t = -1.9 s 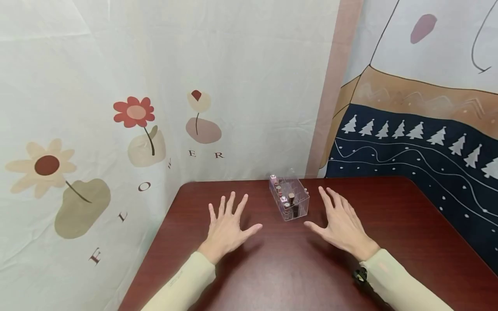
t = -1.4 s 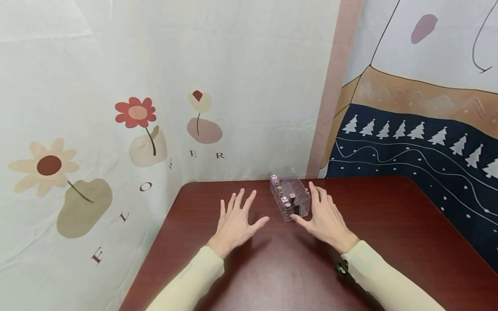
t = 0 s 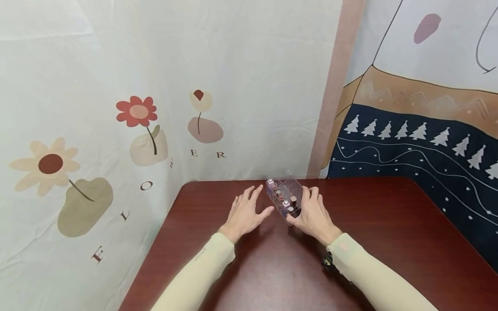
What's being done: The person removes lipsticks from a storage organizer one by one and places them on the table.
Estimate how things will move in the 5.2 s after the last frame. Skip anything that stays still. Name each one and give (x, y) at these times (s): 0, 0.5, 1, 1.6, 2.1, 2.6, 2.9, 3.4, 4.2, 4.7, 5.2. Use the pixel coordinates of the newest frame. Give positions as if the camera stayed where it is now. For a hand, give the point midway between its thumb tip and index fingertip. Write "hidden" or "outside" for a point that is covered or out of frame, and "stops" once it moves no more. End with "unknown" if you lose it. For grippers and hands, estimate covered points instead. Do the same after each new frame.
clear plastic lipstick organizer: (286, 197) (285, 202) (286, 207) (286, 210) (287, 214) (288, 218) (289, 219) (290, 221) (293, 224) stops
pink and blue gradient lipstick: (271, 187) (267, 196) (265, 204) (264, 210) (264, 215) (264, 223) (267, 227) (267, 230) (269, 234) stops
clear rose-gold lipstick: (275, 192) (273, 202) (272, 209) (272, 214) (273, 220) (274, 226) (275, 228) (276, 231) stops
dark lipstick with silver top: (279, 197) (278, 206) (279, 212) (279, 216) (280, 221) (282, 226) (285, 229) (286, 231) stops
left hand: (260, 196) (261, 200) (262, 202) (263, 202) (264, 205) (263, 210) (263, 213) (264, 218) (264, 220) (264, 223) (265, 228)
right hand: (289, 202) (293, 207) (294, 210) (296, 212) (296, 214) (298, 216) stops

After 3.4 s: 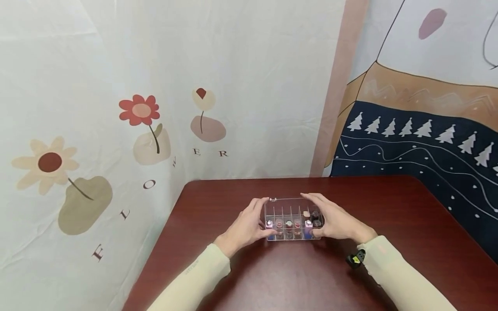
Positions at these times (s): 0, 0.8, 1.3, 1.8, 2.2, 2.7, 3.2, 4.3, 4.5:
pink and blue gradient lipstick: (270, 229) (271, 233) (272, 234) (272, 234) (272, 234) (271, 233) (272, 228) (252, 207) (251, 209)
left hand: (266, 216) (267, 219) (266, 222) (268, 227) (267, 229) (266, 229) (266, 223) (243, 202) (243, 204)

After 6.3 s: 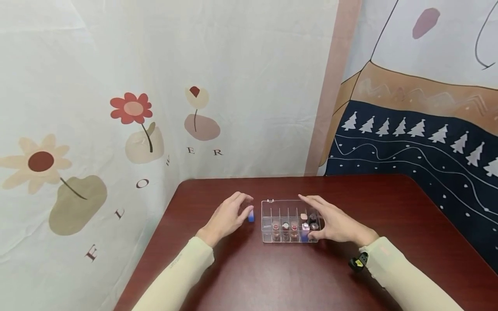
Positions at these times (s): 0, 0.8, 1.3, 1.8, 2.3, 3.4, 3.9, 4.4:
left hand: (245, 205) (256, 211) (267, 220) (270, 224) (271, 227) (271, 227) (271, 224) (269, 220)

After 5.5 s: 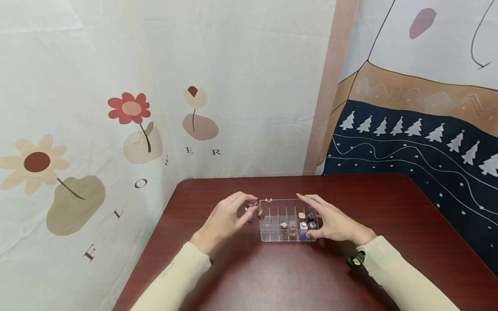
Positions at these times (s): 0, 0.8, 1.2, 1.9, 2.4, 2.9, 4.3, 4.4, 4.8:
clear rose-gold lipstick: (258, 212) (240, 209) stops
left hand: (248, 206) (230, 204) (228, 205) (230, 206) (231, 209) (231, 207) (250, 210) (253, 210) (265, 213)

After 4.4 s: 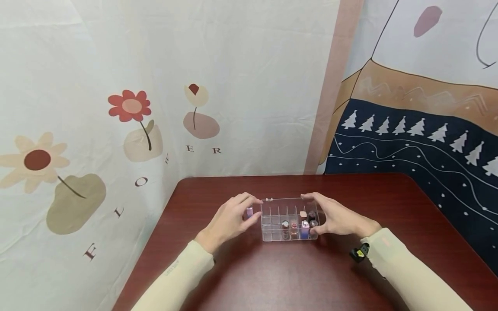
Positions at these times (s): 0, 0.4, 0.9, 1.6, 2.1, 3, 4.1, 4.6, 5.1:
dark lipstick with silver top: (285, 229) (285, 229) (285, 229) (285, 229) (285, 229) (285, 229) (284, 227) (283, 224) (278, 220)
left hand: (254, 209) (266, 212) (272, 217) (278, 225) (280, 226) (280, 225) (280, 222) (277, 219) (272, 216)

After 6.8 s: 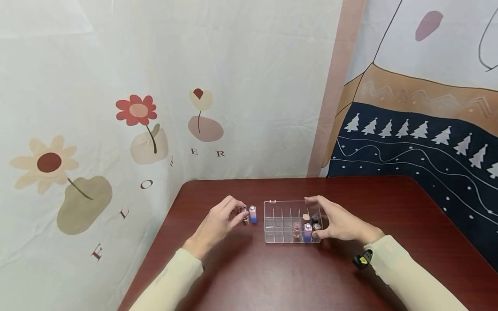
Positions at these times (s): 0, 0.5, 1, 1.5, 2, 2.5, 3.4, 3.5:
dark lipstick with silver top: (244, 217) (230, 216) (228, 213) stops
left hand: (239, 213) (224, 212) (222, 208) (224, 209) (243, 208) (280, 224) (291, 226) (292, 227)

